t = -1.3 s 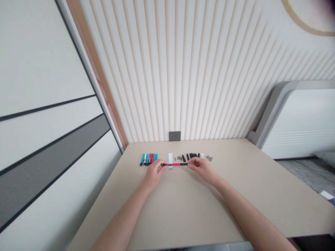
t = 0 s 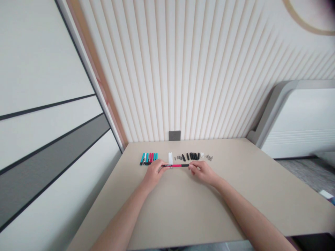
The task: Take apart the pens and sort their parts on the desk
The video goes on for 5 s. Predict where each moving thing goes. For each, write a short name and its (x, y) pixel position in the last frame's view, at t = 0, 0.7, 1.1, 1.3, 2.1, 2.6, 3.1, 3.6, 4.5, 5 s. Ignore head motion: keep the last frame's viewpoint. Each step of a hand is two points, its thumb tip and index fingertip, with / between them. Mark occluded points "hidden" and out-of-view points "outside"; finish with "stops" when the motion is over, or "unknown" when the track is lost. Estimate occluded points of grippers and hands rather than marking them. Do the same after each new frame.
red and black pen: (176, 166) (174, 165) (172, 167) (174, 171) (174, 171) (175, 172) (175, 168) (172, 168) (231, 148) (238, 144)
left hand: (168, 167)/(168, 167) (171, 164)/(166, 152) (174, 168)/(168, 153) (176, 171)/(172, 155) (178, 174)/(173, 156) (178, 175)/(173, 156) (176, 171)/(171, 154) (173, 169)/(167, 153) (172, 173)/(176, 171) (171, 173)/(175, 173)
right hand: (190, 166)/(191, 174) (181, 179)/(185, 187) (176, 182)/(180, 189) (174, 181)/(176, 189) (174, 179)/(176, 184) (174, 181)/(176, 187) (176, 177)/(176, 184) (175, 176)/(173, 182) (235, 152)/(235, 152) (243, 150)/(243, 150)

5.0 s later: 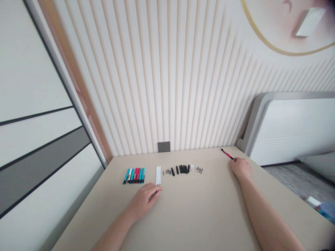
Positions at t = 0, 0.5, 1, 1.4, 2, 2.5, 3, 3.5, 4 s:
red pen barrel with clip: (138, 175) (138, 175) (138, 175) (138, 175) (138, 175) (137, 177) (140, 181) (140, 180) (155, 186)
left hand: (158, 194)/(163, 194) (159, 194)/(163, 193) (138, 178)/(140, 176) (139, 182)/(141, 178) (143, 186)/(145, 180) (137, 182)/(139, 181) (137, 185)/(139, 184) (139, 181)/(140, 181) (152, 189)/(158, 186)
right hand: (234, 162)/(234, 160) (234, 159)/(232, 158) (232, 159)/(233, 156) (200, 167)/(195, 163) (187, 176)/(182, 175) (185, 178)/(180, 178) (185, 179)/(180, 179) (184, 180)/(179, 180) (181, 184)/(176, 183)

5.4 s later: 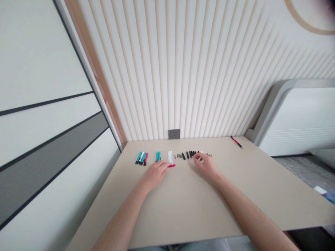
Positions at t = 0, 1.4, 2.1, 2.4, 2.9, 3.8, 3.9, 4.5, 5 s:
red pen barrel with clip: (170, 167) (177, 165) (176, 165) (176, 166) (175, 164) (168, 159) stops
white ink refill: hidden hidden hidden hidden hidden (172, 161) (172, 161) (173, 161) (179, 163)
left hand: (168, 168)/(173, 166) (168, 167)/(171, 167) (167, 166)/(170, 166) (168, 169)/(171, 168) (169, 166)/(171, 166) (162, 162)/(164, 161) stops
right hand: (195, 159)/(193, 160) (185, 167)/(183, 164) (185, 166)/(181, 166) (185, 167)/(182, 167) (185, 166)/(181, 162) (176, 171)/(173, 170) (176, 171)/(173, 170) (177, 171)/(174, 170) (183, 169)/(185, 171)

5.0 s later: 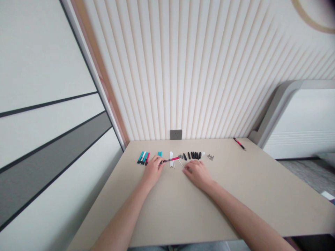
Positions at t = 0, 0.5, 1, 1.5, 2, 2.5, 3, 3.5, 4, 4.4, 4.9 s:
white ink refill: (181, 163) (185, 161) (185, 160) (184, 163) (184, 163) (184, 163) (184, 163) (183, 164) (182, 163) (184, 165) (178, 154)
right hand: (185, 170)/(186, 171) (193, 163)/(192, 166) (194, 160)/(193, 164) (192, 162)/(191, 165) (190, 163)/(188, 162) (190, 162)/(188, 161) (189, 163)/(187, 163) (187, 164)/(185, 163) (188, 164)/(186, 165) (187, 165)/(187, 170) (188, 161)/(185, 158)

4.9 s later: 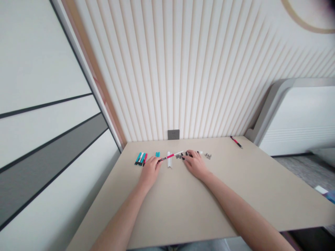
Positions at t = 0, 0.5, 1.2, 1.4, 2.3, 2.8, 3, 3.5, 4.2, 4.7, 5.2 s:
white ink refill: (176, 154) (176, 155) (177, 157) (177, 158) (177, 161) stops
right hand: (186, 161)/(183, 158) (184, 162)/(181, 158) (188, 163)/(187, 164) (189, 162)/(188, 163) stops

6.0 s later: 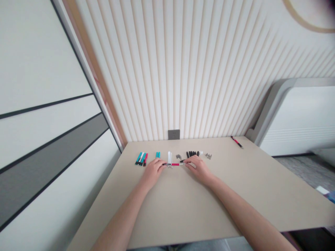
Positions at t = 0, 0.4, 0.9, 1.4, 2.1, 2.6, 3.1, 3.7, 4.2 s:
red pen barrel with clip: (171, 165) (171, 165) (167, 158) stops
white ink refill: (181, 165) (181, 165) (177, 156) (176, 155) (177, 155) (177, 157) (178, 160) (177, 159) (177, 158)
black pen grip section: (183, 161) (183, 161) (184, 160) (184, 162) (186, 156) (185, 156) (186, 156) (187, 156) (191, 157)
left hand: (165, 165)/(168, 164) (165, 166)/(169, 165) (161, 161)/(164, 160) stops
right hand: (186, 164)/(184, 164) (186, 165)/(182, 163) (189, 160)/(186, 158) (187, 162)/(186, 164) (186, 158)/(186, 160) (185, 158)/(186, 159) (196, 154)/(194, 155) (187, 158)/(188, 159) (195, 157)/(192, 156)

